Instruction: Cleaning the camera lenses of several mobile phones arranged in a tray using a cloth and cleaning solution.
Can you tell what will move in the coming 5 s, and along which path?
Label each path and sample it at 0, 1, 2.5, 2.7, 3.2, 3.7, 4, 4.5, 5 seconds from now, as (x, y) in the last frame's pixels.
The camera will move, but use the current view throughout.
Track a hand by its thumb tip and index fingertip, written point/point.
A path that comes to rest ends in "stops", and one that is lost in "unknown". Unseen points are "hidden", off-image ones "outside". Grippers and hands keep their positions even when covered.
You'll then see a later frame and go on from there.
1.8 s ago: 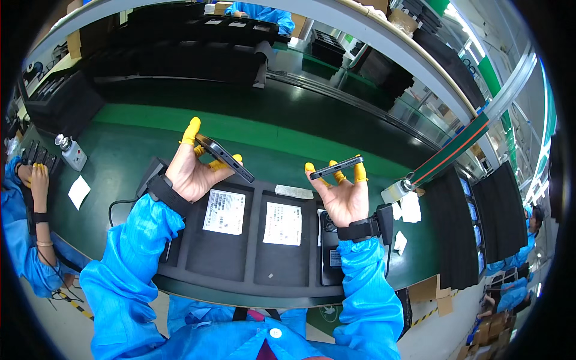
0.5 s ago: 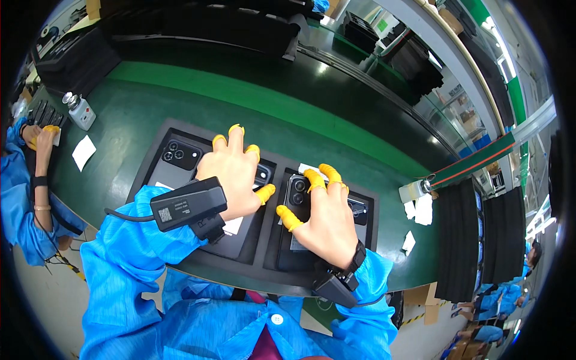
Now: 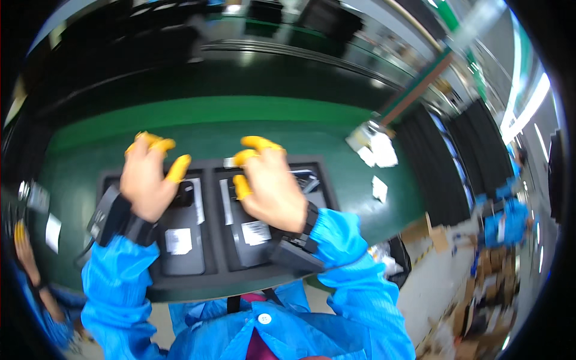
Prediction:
black foam tray with white tape label: (214, 225) (212, 225) (288, 211) (287, 208) (273, 208) (328, 198) (307, 206) (223, 224) (215, 227)
dark grey smartphone: (183, 227) (175, 229) (264, 192) (264, 191) (247, 188) (303, 171) (275, 183) (184, 221) (179, 227)
dark blue smartphone: (252, 220) (250, 222) (323, 227) (321, 226) (303, 225) (362, 223) (337, 225) (261, 230) (254, 231)
left hand: (181, 160)/(169, 145) (97, 247)/(89, 240) (180, 147)/(175, 135) (189, 149)/(184, 140) (174, 149)/(171, 138) (226, 126)/(223, 113) (205, 143)/(202, 134) (108, 224)/(100, 204) (103, 235)/(95, 216)
right hand: (244, 181)/(241, 162) (335, 232)/(343, 225) (376, 268)/(382, 266) (373, 270)/(375, 268) (358, 283)/(360, 264) (403, 301)/(410, 277) (391, 288)/(394, 264) (345, 263)/(339, 239) (338, 254)/(329, 237)

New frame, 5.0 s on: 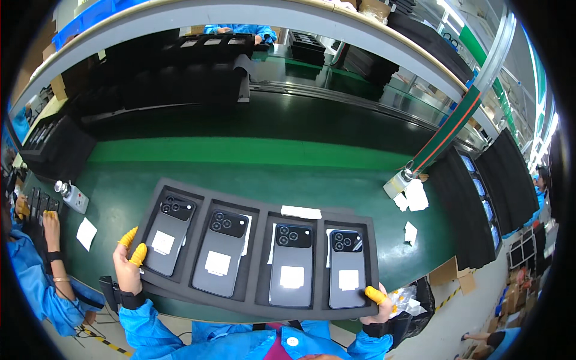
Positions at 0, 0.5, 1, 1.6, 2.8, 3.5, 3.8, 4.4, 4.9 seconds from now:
black foam tray with white tape label: (255, 257) (252, 258) (249, 254) (253, 205) (266, 232) (255, 237) (265, 229) stops
dark grey smartphone: (220, 253) (219, 252) (222, 251) (224, 201) (243, 230) (234, 229) stops
dark blue smartphone: (292, 265) (287, 265) (282, 262) (288, 206) (308, 242) (303, 242) stops
left hand: (144, 248)/(138, 229) (139, 244)/(135, 228) (136, 240)/(135, 227) (142, 200)/(139, 185) (147, 216)/(145, 199) (131, 225)/(129, 209) (124, 228)/(119, 218) unknown
right hand: (368, 291)/(362, 275) (367, 289)/(359, 276) (365, 284)/(369, 269) (371, 221)/(375, 207) (375, 265)/(383, 253) (469, 213)/(485, 188) (454, 221)/(457, 199) unknown

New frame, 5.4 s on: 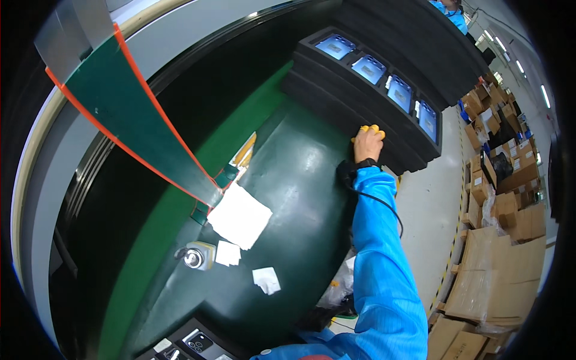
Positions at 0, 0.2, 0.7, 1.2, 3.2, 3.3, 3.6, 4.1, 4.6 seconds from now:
black foam tray with white tape label: (176, 351) (176, 351) (176, 351) (176, 351) (176, 351) (176, 351) (186, 357) (185, 358) outside
stack of black foam trays with phones: (367, 99) (365, 98) (368, 89) (375, 80) (387, 116) stops
right hand: (359, 133)/(364, 134) (364, 128)/(367, 129) (373, 116)/(375, 115) (381, 103)/(383, 100) (264, 329)/(263, 320) (263, 327)/(262, 319) (259, 317)/(258, 306) (255, 320)/(252, 306) (274, 344)/(269, 328)

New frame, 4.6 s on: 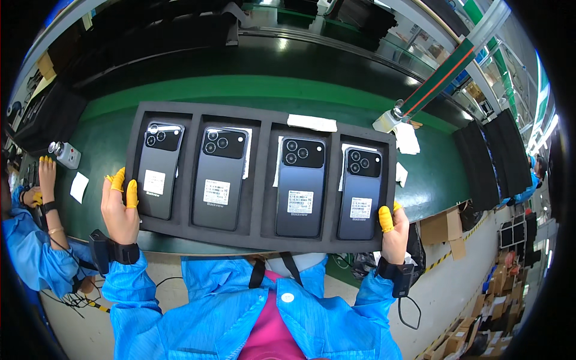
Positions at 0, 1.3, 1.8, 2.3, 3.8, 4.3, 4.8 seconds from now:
black foam tray with white tape label: (261, 180) (340, 226) (404, 275) (431, 251) (442, 170) stops
dark grey smartphone: (220, 179) (312, 217) (397, 262) (432, 232) (442, 156) stops
dark blue smartphone: (301, 188) (365, 243) (414, 297) (436, 271) (447, 184) stops
black foam tray with notched dividers: (237, 225) (237, 225) (237, 225) (237, 225) (237, 225) (245, 195) (246, 196)
grey smartphone with barcode label: (162, 194) (162, 194) (162, 194) (162, 194) (162, 194) (142, 197) (149, 197)
blue smartphone with small white tab: (208, 217) (208, 217) (208, 217) (208, 217) (208, 217) (213, 200) (214, 200)
grey smartphone with barcode label: (267, 222) (267, 222) (267, 222) (267, 222) (267, 222) (280, 198) (278, 196)
blue-grey smartphone with barcode label: hidden hidden (320, 183) (320, 183) (320, 183) (333, 195) (331, 191)
left hand: (129, 184)/(121, 172) (233, 187)/(228, 168) (373, 216)/(371, 200) (319, 251)/(335, 224) (131, 190)/(123, 187) (128, 209)/(119, 202) (126, 216)/(117, 205)
right hand: (380, 209)/(379, 199) (410, 278)/(410, 261) (416, 341)/(417, 332) (434, 319)/(435, 311) (350, 198)/(360, 189) (357, 201)/(368, 194) (356, 198)/(366, 193)

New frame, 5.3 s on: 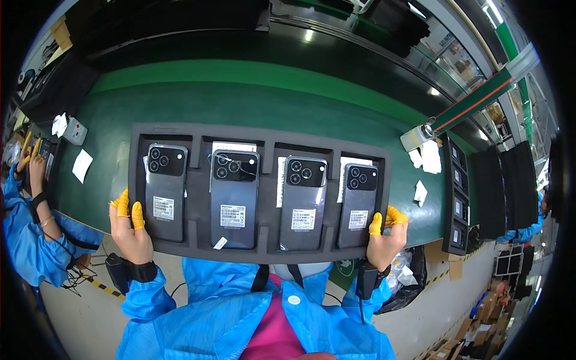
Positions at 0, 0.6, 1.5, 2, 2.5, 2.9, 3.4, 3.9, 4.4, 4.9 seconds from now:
grey smartphone with barcode label: (166, 193) (165, 194) (179, 194) (163, 169) (172, 155) stops
blue smartphone with small white tab: (234, 199) (237, 199) (239, 200) (239, 200) (239, 200) (235, 201) (237, 199) (236, 171) (233, 150) (232, 149)
grey smartphone with barcode label: (303, 204) (304, 203) (303, 207) (303, 207) (303, 207) (297, 204) (302, 192) (294, 159) stops
blue-grey smartphone with barcode label: (358, 206) (357, 205) (349, 201) (332, 185) (351, 164) stops
left hand: (134, 206)/(126, 194) (140, 205)/(130, 192) (194, 155)/(189, 148) (175, 125)/(163, 119) (233, 141)/(229, 135) (241, 160)/(237, 149) (263, 162)/(248, 142) (259, 134)/(246, 114) (256, 113)/(250, 90) (323, 241)/(337, 205)
right hand: (375, 216)/(386, 210) (379, 215)/(389, 208) (341, 167)/(347, 166) (319, 144)/(341, 129) (292, 151)/(301, 147) (291, 165)/(299, 162) (283, 162)/(299, 133) (341, 129)/(354, 116) (341, 203)/(348, 191) (354, 184)/(358, 182)

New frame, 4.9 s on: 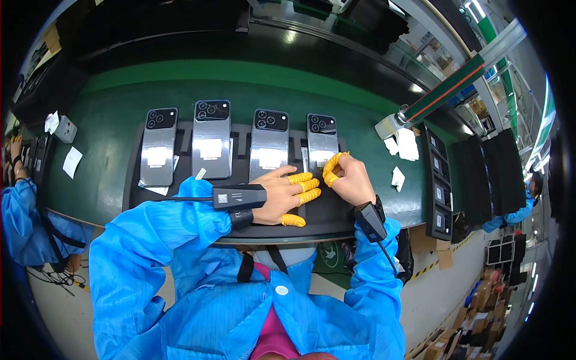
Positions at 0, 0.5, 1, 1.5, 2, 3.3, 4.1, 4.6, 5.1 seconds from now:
clear plastic protective films: (324, 151) (278, 135) (274, 136) (245, 110) (237, 125) (234, 124) (174, 125) (176, 125) (395, 123)
left hand: (301, 226)/(313, 191) (297, 255)/(297, 228) (265, 240)/(269, 203) (268, 244)/(268, 209) (217, 233)/(217, 206) (225, 227)/(221, 193) (207, 264)/(213, 232) (175, 228)/(165, 193) (177, 224)/(163, 185)
right hand: (330, 171)/(333, 168) (276, 172)/(277, 160) (266, 175)/(269, 168) (225, 150)/(227, 135) (217, 171)/(219, 163) (230, 175)/(232, 160) (163, 172)/(160, 158) (159, 166)/(161, 160) (436, 132)/(426, 116)

